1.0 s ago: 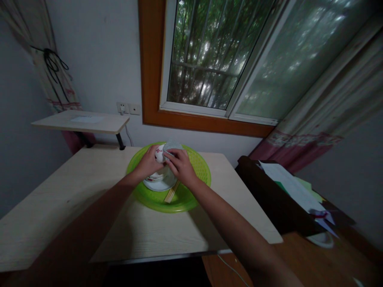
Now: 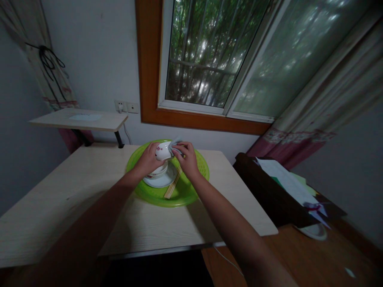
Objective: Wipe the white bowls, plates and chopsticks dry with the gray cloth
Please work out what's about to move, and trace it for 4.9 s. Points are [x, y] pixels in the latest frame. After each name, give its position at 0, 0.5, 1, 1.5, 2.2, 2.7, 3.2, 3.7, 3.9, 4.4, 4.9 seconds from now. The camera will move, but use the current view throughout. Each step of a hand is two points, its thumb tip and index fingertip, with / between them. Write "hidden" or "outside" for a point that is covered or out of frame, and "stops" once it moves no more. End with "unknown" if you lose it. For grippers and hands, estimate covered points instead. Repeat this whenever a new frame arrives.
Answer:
gray cloth: [175, 147] [169, 144] [171, 143] [176, 144] [176, 143] [169, 143] [177, 145] [181, 149] [180, 149] [174, 146] [168, 145]
left hand: [163, 159]/[162, 145] [164, 160]/[162, 146] [164, 160]/[162, 146] [164, 157]/[158, 143] [164, 158]/[158, 143] [164, 159]/[159, 145] [164, 156]/[154, 142] [165, 157]/[154, 142] [166, 159]/[159, 142] [166, 158]/[159, 144] [164, 157]/[156, 145]
right hand: [174, 152]/[171, 148] [169, 155]/[166, 148] [171, 155]/[167, 147] [177, 149]/[176, 141] [177, 149]/[175, 140] [170, 158]/[167, 144] [171, 154]/[175, 140] [172, 154]/[180, 140] [170, 157]/[178, 141] [169, 158]/[172, 142] [170, 157]/[166, 144]

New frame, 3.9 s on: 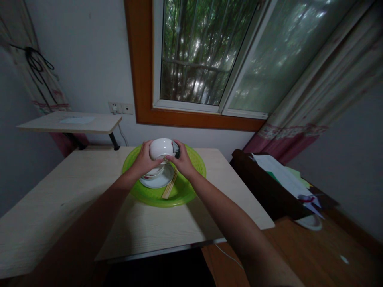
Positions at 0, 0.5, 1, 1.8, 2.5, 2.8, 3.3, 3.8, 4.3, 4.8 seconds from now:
white bowl with red and black pattern: [162, 148] [159, 149] [155, 149] [155, 148] [153, 148] [158, 146] [153, 151] [159, 145] [161, 146] [161, 148]
gray cloth: [176, 148] [169, 146] [163, 144] [162, 144] [161, 144] [171, 148] [161, 143] [174, 147] [177, 148] [173, 147]
right hand: [166, 156]/[173, 140] [165, 157]/[167, 141] [166, 157]/[162, 144] [163, 158]/[160, 144] [163, 158]/[158, 146] [170, 151]/[170, 139] [161, 161]/[155, 149] [169, 152]/[172, 138] stops

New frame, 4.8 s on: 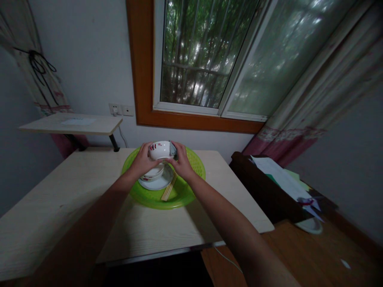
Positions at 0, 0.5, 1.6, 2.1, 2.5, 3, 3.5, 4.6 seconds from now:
white bowl with red and black pattern: [160, 150] [154, 151] [153, 152] [157, 152] [156, 152] [158, 147] [161, 148] [154, 146]
gray cloth: [173, 149] [161, 147] [159, 145] [166, 147] [164, 147] [172, 151] [177, 151] [166, 147]
left hand: [160, 160]/[155, 145] [159, 160]/[152, 149] [158, 160]/[153, 150] [158, 161]/[155, 152] [159, 160]/[154, 151] [159, 157]/[148, 145] [161, 159]/[151, 144] [157, 155]/[146, 143]
right hand: [166, 158]/[171, 142] [163, 163]/[158, 149] [160, 164]/[154, 151] [165, 158]/[164, 144] [165, 157]/[163, 144] [168, 154]/[170, 143] [166, 157]/[174, 144] [167, 155]/[164, 144]

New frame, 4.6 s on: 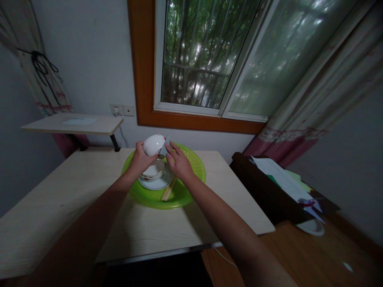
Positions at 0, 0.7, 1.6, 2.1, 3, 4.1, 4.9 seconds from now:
white bowl with red and black pattern: [154, 146] [155, 147] [160, 153] [155, 153] [155, 149] [160, 150] [161, 152]
gray cloth: [166, 147] [164, 148] [169, 148] [163, 146] [163, 146] [173, 147] [174, 151]
left hand: [158, 155]/[146, 143] [159, 157]/[148, 143] [159, 162]/[157, 149] [158, 160]/[156, 148] [159, 159]/[152, 146] [161, 161]/[152, 147] [160, 162]/[156, 147]
right hand: [168, 155]/[165, 144] [165, 158]/[162, 146] [169, 154]/[168, 142] [164, 160]/[158, 149] [166, 156]/[162, 145] [171, 152]/[172, 140] [163, 161]/[171, 143]

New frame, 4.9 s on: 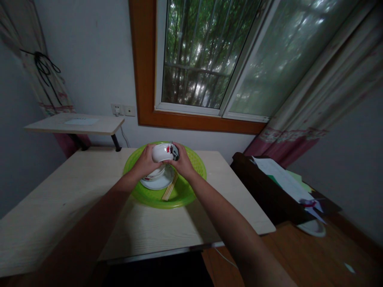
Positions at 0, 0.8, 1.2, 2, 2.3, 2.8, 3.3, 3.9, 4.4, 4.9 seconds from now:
left hand: [161, 162]/[157, 147] [159, 163]/[162, 152] stops
right hand: [164, 161]/[172, 143] [173, 152]/[170, 145] stops

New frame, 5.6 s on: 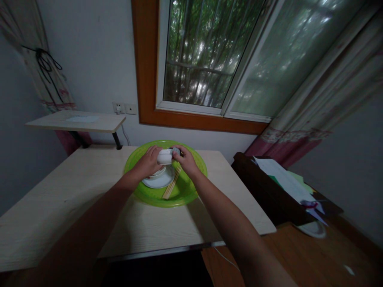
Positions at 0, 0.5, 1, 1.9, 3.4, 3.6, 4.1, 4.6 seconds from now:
white bowl with red and black pattern: [165, 156] [165, 156] [164, 152] [158, 151] [160, 148] [159, 148] [162, 147] [157, 150]
gray cloth: [177, 151] [178, 151] [175, 146] [165, 144] [172, 145] [167, 145] [176, 147] [166, 142]
left hand: [161, 163]/[163, 151] [162, 164]/[164, 151] [164, 162]/[160, 147] [162, 159]/[157, 146] [162, 158]/[155, 145] [162, 158]/[156, 145] [163, 157]/[153, 144] [162, 159]/[156, 146]
right hand: [173, 152]/[171, 148] [173, 152]/[171, 148] [175, 150]/[172, 139] [167, 155]/[161, 144] [171, 152]/[171, 140] [167, 157]/[165, 143] [176, 149]/[174, 140] [164, 159]/[162, 143]

